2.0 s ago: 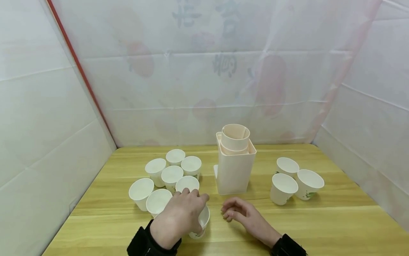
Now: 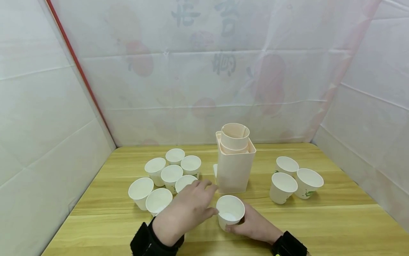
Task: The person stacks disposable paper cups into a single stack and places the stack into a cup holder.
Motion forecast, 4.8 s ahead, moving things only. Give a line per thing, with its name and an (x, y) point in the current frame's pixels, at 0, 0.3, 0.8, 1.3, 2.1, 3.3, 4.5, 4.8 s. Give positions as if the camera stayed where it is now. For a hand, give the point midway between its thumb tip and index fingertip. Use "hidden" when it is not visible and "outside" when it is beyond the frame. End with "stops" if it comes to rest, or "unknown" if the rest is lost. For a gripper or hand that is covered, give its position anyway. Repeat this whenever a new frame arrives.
white paper cup: (230, 214) (230, 214) (229, 214) (229, 214) hidden (230, 217) (231, 222) (231, 223)
white paper cup: (185, 183) (185, 183) (193, 190) (194, 191) (196, 190) (228, 186) (237, 208) (237, 209)
left hand: (218, 204) (198, 191) (193, 190) (194, 192) (195, 192) (229, 187) (236, 212) (235, 214)

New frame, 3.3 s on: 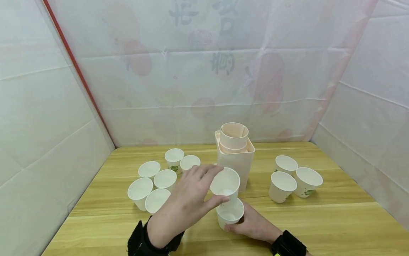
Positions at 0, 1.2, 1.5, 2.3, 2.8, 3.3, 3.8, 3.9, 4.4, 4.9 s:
white paper cup: (226, 187) (236, 208) (235, 209) (230, 207) stops
white paper cup: (174, 237) (174, 237) (174, 237) (174, 237) (171, 231) (171, 229) (174, 229) (177, 227) (194, 208) (211, 185)
left hand: (228, 187) (235, 212) (234, 214) (196, 206) (178, 227) (173, 232) (176, 229) (179, 227) (198, 204) (215, 182)

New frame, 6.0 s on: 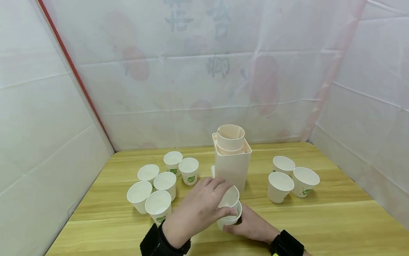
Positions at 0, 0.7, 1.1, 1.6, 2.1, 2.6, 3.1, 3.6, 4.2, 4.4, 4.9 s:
white paper cup: (229, 199) (232, 209) (232, 208) (228, 207) stops
white paper cup: (166, 183) (166, 183) (166, 183) (166, 183) (166, 183) (166, 183) (166, 183) (164, 180) (178, 194) (184, 196) (200, 180)
left hand: (237, 202) (234, 211) (232, 213) (221, 195) (196, 190) (183, 200) (178, 204) (175, 202) (182, 194) (185, 190) (199, 175)

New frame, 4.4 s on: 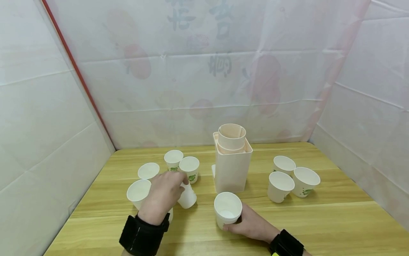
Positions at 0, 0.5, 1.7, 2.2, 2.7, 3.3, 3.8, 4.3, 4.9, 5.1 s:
white paper cup: (185, 194) (202, 179) (228, 197) (231, 202) (232, 205) (234, 205) (228, 204) stops
left hand: (186, 188) (199, 174) (223, 204) (226, 218) (226, 224) (231, 214) (207, 200) (181, 202) (170, 209) (171, 207)

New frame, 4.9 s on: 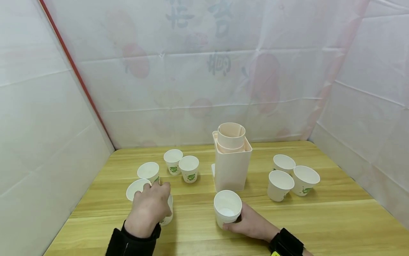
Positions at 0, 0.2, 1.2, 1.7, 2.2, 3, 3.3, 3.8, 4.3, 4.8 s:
white paper cup: (167, 211) (167, 211) (179, 209) (193, 192) (210, 182) (231, 194) (232, 197) (234, 202) (235, 205) hidden
left hand: (169, 209) (170, 207) (183, 201) (198, 183) (215, 175) (239, 190) (240, 195) (242, 203) (239, 209) unknown

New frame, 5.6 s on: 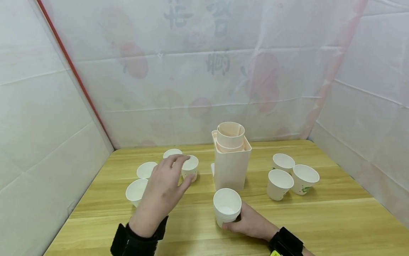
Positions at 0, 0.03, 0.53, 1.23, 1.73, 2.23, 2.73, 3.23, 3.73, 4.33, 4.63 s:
white paper cup: (135, 192) (135, 192) (141, 192) (149, 192) (151, 195) (154, 196) (169, 187) (187, 173) (204, 170) (225, 183) (228, 189)

